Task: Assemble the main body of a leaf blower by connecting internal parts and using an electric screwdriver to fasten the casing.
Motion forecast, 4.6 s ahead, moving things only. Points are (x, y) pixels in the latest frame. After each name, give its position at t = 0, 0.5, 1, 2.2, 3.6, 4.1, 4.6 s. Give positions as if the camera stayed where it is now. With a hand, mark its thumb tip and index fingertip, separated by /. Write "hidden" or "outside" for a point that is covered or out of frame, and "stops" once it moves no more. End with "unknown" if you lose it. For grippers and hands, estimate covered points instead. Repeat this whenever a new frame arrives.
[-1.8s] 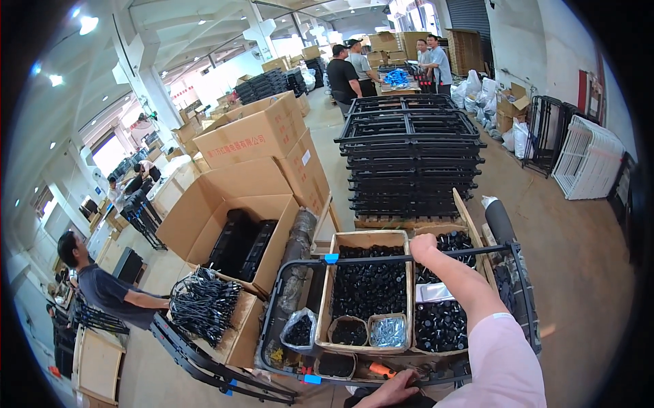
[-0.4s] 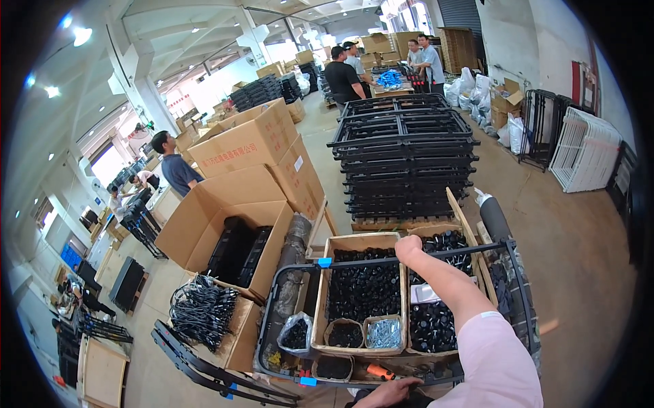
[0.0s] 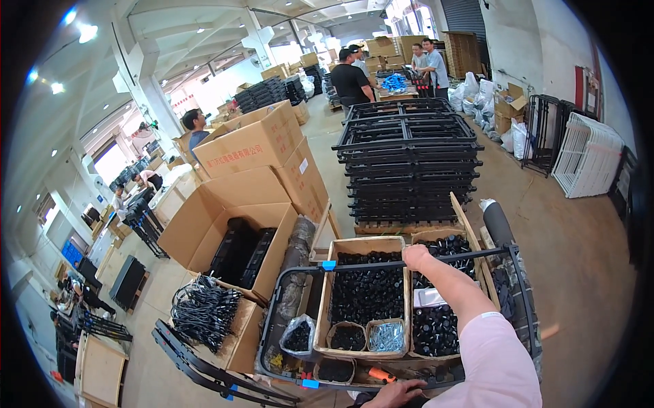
left hand: (421, 395)/(423, 382) (416, 392)/(414, 376) (401, 391)/(401, 374) (370, 392)/(362, 384) stops
right hand: (409, 262)/(410, 260) (407, 259)/(409, 256) (407, 324)/(405, 318) (413, 389)/(432, 386) (422, 399)/(439, 391) (432, 397)/(438, 393) (429, 394)/(433, 389)

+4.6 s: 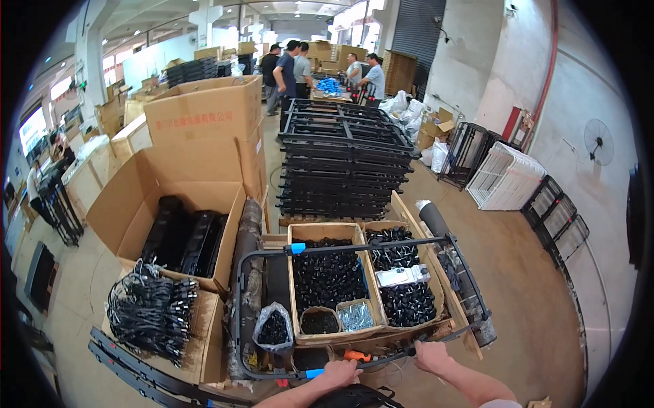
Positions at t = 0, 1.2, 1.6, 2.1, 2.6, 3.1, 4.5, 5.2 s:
black power cord: hidden hidden hidden hidden (134, 308) (98, 271) (379, 328) (422, 353)
left hand: (362, 373)/(350, 368) (362, 374)/(350, 369) (368, 373)/(357, 368) (223, 309)/(216, 307) (145, 302)/(141, 312) (116, 274)/(119, 287) (374, 348)/(372, 354) (378, 397)/(371, 405)
right hand: (418, 357)/(419, 353) (426, 356)/(424, 353) (422, 354)/(420, 348) (411, 354)/(415, 346) (406, 352)/(411, 342) (407, 351)/(411, 342) (407, 275)/(394, 272) (470, 281)/(467, 275)

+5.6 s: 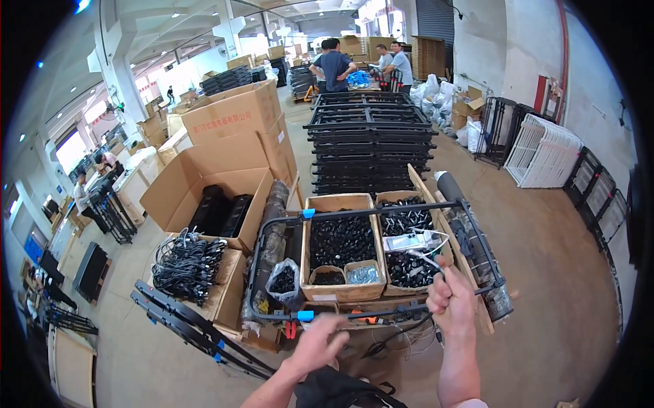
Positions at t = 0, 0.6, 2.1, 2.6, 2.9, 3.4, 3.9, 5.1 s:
black power cord: (417, 322) (397, 325) (318, 354) (294, 348) (290, 348) (284, 346) stops
left hand: (346, 340)/(343, 324) (376, 304)/(382, 295) (303, 338)/(311, 339) (282, 331)/(289, 332) (282, 329)/(289, 332) (281, 328)/(286, 333) (278, 327)/(285, 333) (277, 359)/(284, 362)
right hand: (450, 268)/(439, 260) (410, 318)/(401, 307) (322, 355)/(326, 363) (297, 350)/(305, 356) (293, 349)/(299, 356) (286, 348)/(291, 357) (287, 345)/(289, 355) (281, 316)/(285, 320)

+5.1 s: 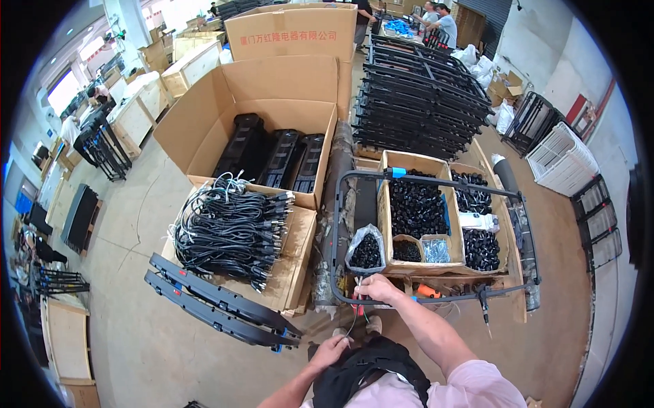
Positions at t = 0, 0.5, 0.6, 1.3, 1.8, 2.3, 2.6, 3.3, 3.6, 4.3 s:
black power cord: (354, 320) (358, 297) (356, 297) (350, 283) (346, 285) (350, 285) (351, 283) (352, 281) (356, 283) (359, 289)
small black cord clip: hidden hidden hidden hidden hidden hidden hidden (358, 242) (377, 245) (377, 315)
left hand: (346, 340)/(350, 342) (345, 325)/(349, 325) (347, 324)/(351, 323) (351, 309)/(356, 311) stops
right hand: (354, 292)/(356, 295) (372, 258)/(368, 265) (368, 251)/(364, 260) (346, 267)/(349, 269) (339, 260)/(341, 262) (369, 254)/(367, 254) (364, 251)/(364, 246) (361, 249)/(363, 245) (372, 253)/(372, 252) (378, 316)/(375, 317)

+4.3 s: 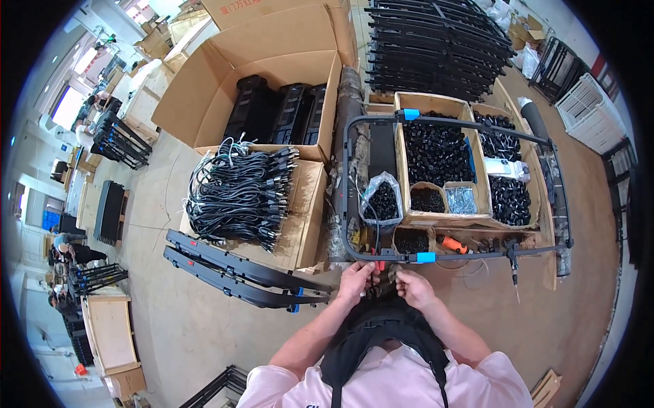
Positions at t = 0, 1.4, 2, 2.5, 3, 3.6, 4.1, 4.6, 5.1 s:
black power cord: (377, 243) (361, 274) (362, 274) (360, 275) (361, 274) (374, 267) (371, 271) (370, 275) (367, 271)
red-handled pliers: (380, 261) hidden hidden hidden hidden (389, 255) (386, 292) (381, 293) (385, 297)
small black cord clip: (396, 271) (359, 268) (364, 270) (363, 271) (359, 272) hidden hidden hidden hidden
left hand: (372, 264)/(374, 268) (366, 274)/(367, 269) (368, 275)/(372, 275) (367, 276)/(370, 282) (363, 277)/(367, 281) (365, 279)/(370, 281) (369, 279)/(375, 282) (367, 278)/(371, 282) (364, 274)/(368, 272)
right hand: (397, 273)/(395, 274) (368, 273)/(366, 268) (372, 272)/(368, 265) (371, 272)/(369, 269) (370, 285)/(366, 276) (375, 257)/(385, 252) (389, 306)/(392, 289) (386, 309)/(389, 282) (382, 313)/(389, 278)

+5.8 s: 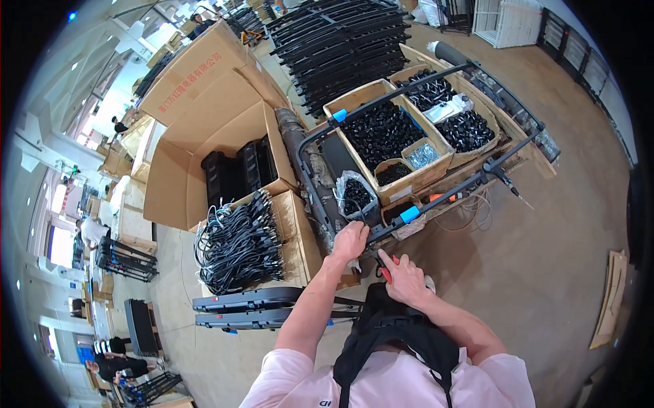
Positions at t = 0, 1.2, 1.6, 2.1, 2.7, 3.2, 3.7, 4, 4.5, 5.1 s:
red-handled pliers: (385, 267) (377, 263) (386, 261) (381, 253) (382, 241) (382, 241) (382, 241) (382, 241) hidden hidden
black vented plastic cover: (250, 168) (250, 168) (250, 168) (250, 168) (250, 168) (257, 169) (252, 165) (235, 141) (331, 182) (335, 191)
left hand: (367, 228)/(361, 232) (369, 220)/(363, 227) (367, 221)/(362, 229) (366, 231)/(364, 222) (286, 181)/(286, 181) (258, 182)/(257, 184) (252, 169)/(247, 170) (222, 149)/(220, 153) (321, 201)/(321, 201) (340, 235)/(326, 231)
right hand: (393, 280)/(383, 252) (388, 282)/(384, 252) (405, 279)/(404, 274) (387, 262)/(388, 260) (412, 258)/(412, 260) (471, 260)/(469, 266) (469, 261)/(468, 261) (430, 212)/(431, 214) (350, 198)/(355, 201) (351, 209)/(355, 213)

